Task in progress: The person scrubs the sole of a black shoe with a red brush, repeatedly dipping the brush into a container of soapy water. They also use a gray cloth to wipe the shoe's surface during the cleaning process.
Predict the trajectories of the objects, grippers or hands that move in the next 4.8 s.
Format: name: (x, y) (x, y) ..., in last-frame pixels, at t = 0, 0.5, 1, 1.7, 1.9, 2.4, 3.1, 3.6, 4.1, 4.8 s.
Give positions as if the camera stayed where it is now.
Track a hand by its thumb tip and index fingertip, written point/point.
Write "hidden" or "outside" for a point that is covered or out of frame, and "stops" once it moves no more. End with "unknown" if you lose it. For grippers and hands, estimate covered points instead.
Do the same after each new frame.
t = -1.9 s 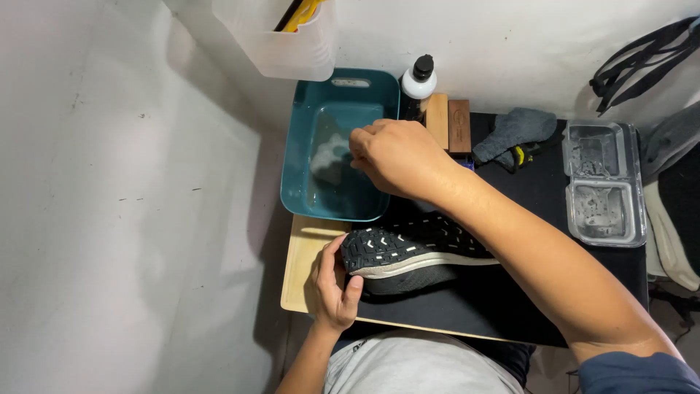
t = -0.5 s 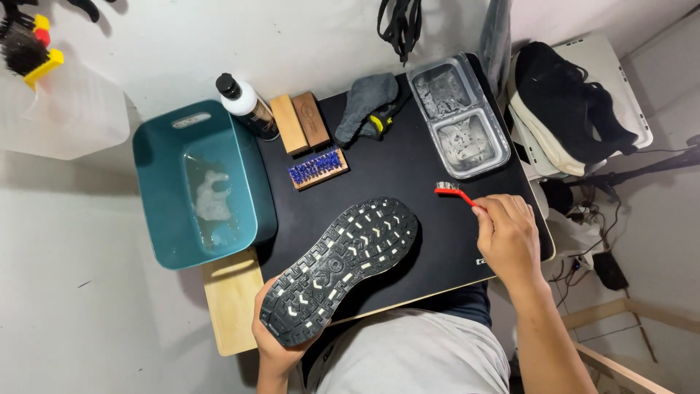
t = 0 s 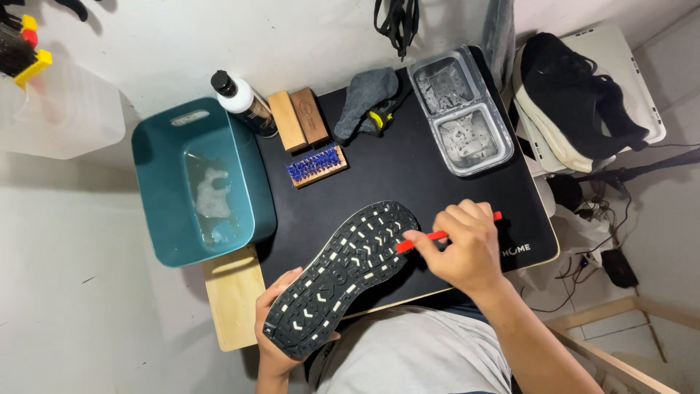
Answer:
black sneaker with white midsole: (339, 274) (336, 274) (342, 276) (336, 276) (330, 275) (327, 280) (329, 286) (338, 276) (342, 273) (341, 268)
small red brush: (446, 233) (419, 225) (458, 223) (480, 220) (479, 220) (477, 223) (476, 224) (476, 221) (476, 221) (441, 242)
left hand: (336, 336)/(286, 285) (305, 306)/(295, 278) (302, 315)/(294, 285) (333, 358)/(278, 296) (328, 354)/(270, 295) (307, 374)/(267, 303) (284, 342)/(291, 285) (334, 295)/(336, 231) (353, 245)/(364, 207) (347, 227)/(365, 189)
right hand: (405, 230)/(446, 242) (372, 229)/(411, 235) (432, 209)/(454, 232) (466, 204)/(472, 221) (465, 204)/(472, 215) (461, 207)/(470, 215) (459, 210)/(467, 219) (453, 206)/(465, 215) (452, 206)/(465, 214) (436, 231)/(416, 211)

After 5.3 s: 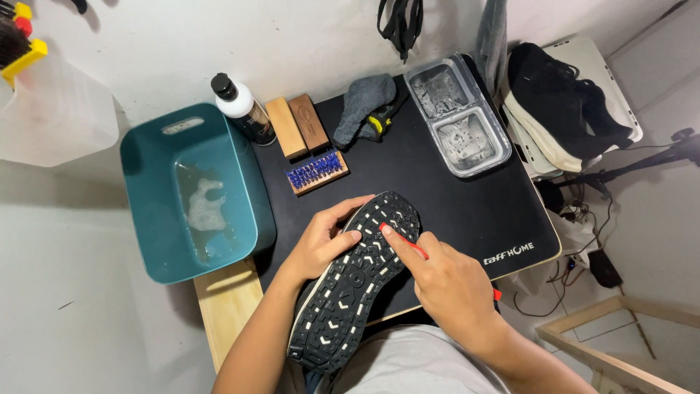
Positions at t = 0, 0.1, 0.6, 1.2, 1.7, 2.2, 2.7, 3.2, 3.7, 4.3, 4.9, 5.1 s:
small red brush: (437, 263) (447, 264) (439, 254) (459, 257) (461, 250) (457, 262) (442, 252) (461, 254) (453, 239) (447, 234) (456, 236) (443, 234)
right hand: (430, 265)/(389, 231) (440, 269)/(397, 234) (432, 259)/(387, 227) (452, 258)/(405, 230) (449, 245)/(429, 227) (425, 247)/(406, 237) (404, 235)/(408, 240) (425, 235)/(432, 251) (416, 222)/(423, 233) (408, 217)/(420, 233) (417, 222)/(428, 238) (405, 221)/(410, 232)

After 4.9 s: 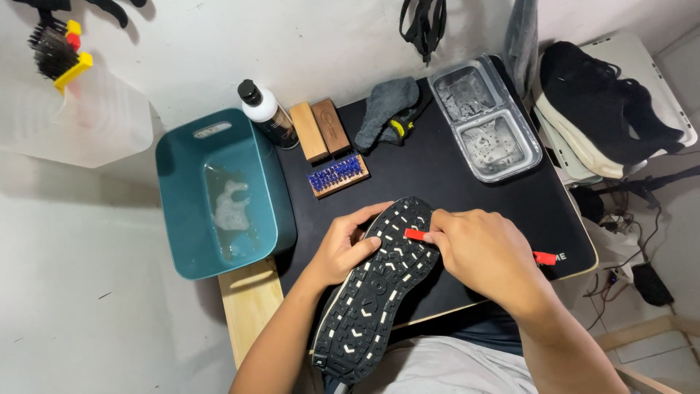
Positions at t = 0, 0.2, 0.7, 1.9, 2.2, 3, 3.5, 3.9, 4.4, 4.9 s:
small red brush: (478, 245) (464, 243) (487, 251) (470, 240) (472, 243) (481, 253) (484, 249) (480, 244) (486, 246) (486, 243)
right hand: (437, 229)/(448, 246) (424, 228)/(429, 239) (454, 242)/(459, 254) (452, 223)/(453, 231) (462, 220)/(457, 241) (482, 221)/(470, 252) (490, 215)/(480, 248) (487, 213)/(463, 225) (491, 222)/(470, 234) (488, 223)/(467, 223)

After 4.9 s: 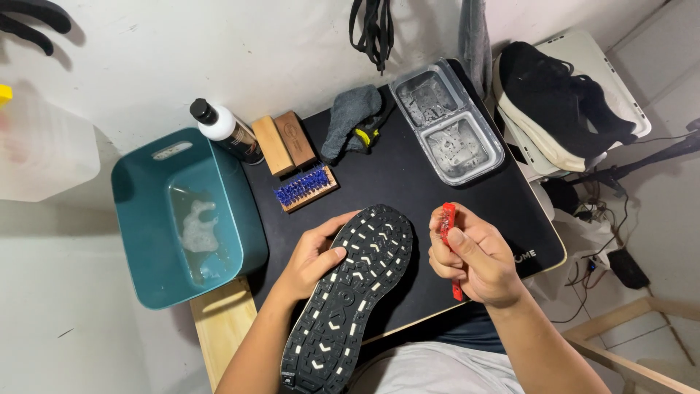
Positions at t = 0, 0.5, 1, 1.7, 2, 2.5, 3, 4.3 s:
small red brush: (451, 250) (441, 254) (437, 266) (438, 259) (435, 261) (434, 256) (439, 250) (452, 245)
right hand: (451, 229)/(432, 230) (436, 233)/(417, 227) (436, 243)/(426, 243) (442, 228)/(430, 227) (438, 230)/(429, 225) (439, 229)/(432, 226) (436, 226)/(429, 224) (458, 212)/(432, 207)

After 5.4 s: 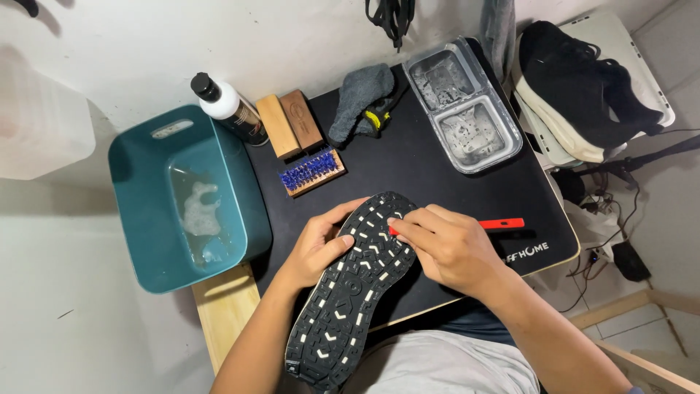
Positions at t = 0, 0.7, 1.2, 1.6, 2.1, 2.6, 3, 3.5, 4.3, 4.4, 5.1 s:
black sneaker with white midsole: (351, 287) (350, 287) (348, 288) (349, 287) (349, 285) (334, 266) (337, 265) (347, 268) stops
small red brush: (457, 227) (468, 226) (463, 234) (455, 239) (451, 239) (491, 219) (472, 221) (475, 220) (477, 217) (478, 216) (515, 154)
left hand: (352, 236)/(373, 199) (353, 237)/(371, 201) (352, 235)/(371, 201) (353, 237)/(371, 201) (352, 238)/(370, 203) (330, 215)/(349, 188) (329, 214)/(350, 185) (339, 223)/(355, 191) stops
right hand: (401, 229)/(390, 225) (404, 225)/(401, 220) (400, 230)/(393, 223) (392, 235)/(384, 226) (392, 238)/(383, 233) (446, 210)/(437, 201) (442, 220)/(439, 208) (457, 220)/(456, 212) (461, 216)/(440, 215) (454, 222)/(448, 208) (512, 153)/(503, 143)

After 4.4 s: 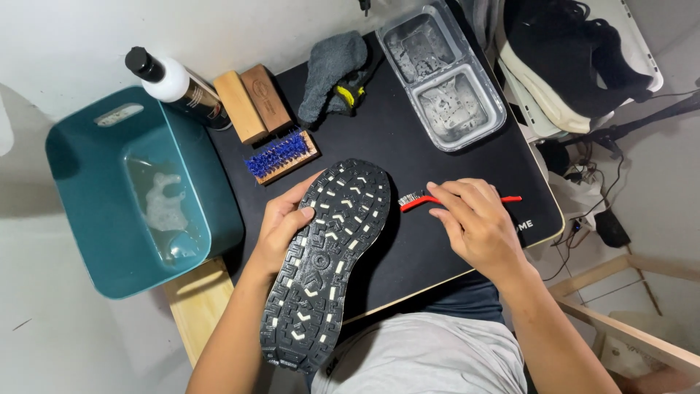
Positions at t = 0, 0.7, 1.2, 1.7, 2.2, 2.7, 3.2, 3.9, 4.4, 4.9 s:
black sneaker with white midsole: (323, 262) (322, 267) (321, 267) (322, 269) (322, 270) (323, 267) (323, 268) (332, 286) stops
small red brush: (460, 199) (499, 129) (491, 128) (489, 138) (490, 140) (489, 142) (486, 143) (482, 189) (413, 218) (435, 188)
left hand: (312, 210)/(330, 173) (312, 212)/(330, 173) (311, 213)/(330, 174) (310, 215)/(329, 175) (312, 213)/(329, 174) (312, 214)/(330, 177) (313, 214)/(330, 176) (334, 237)/(354, 193) stops
right hand: (436, 206)/(429, 191) (497, 129)/(487, 118) (498, 135)/(486, 125) (496, 142)/(487, 132) (495, 143)/(488, 130) (488, 146)/(482, 137) (485, 143)/(483, 140) (479, 163)/(486, 202) (385, 201)/(410, 230) (408, 175)/(433, 202)

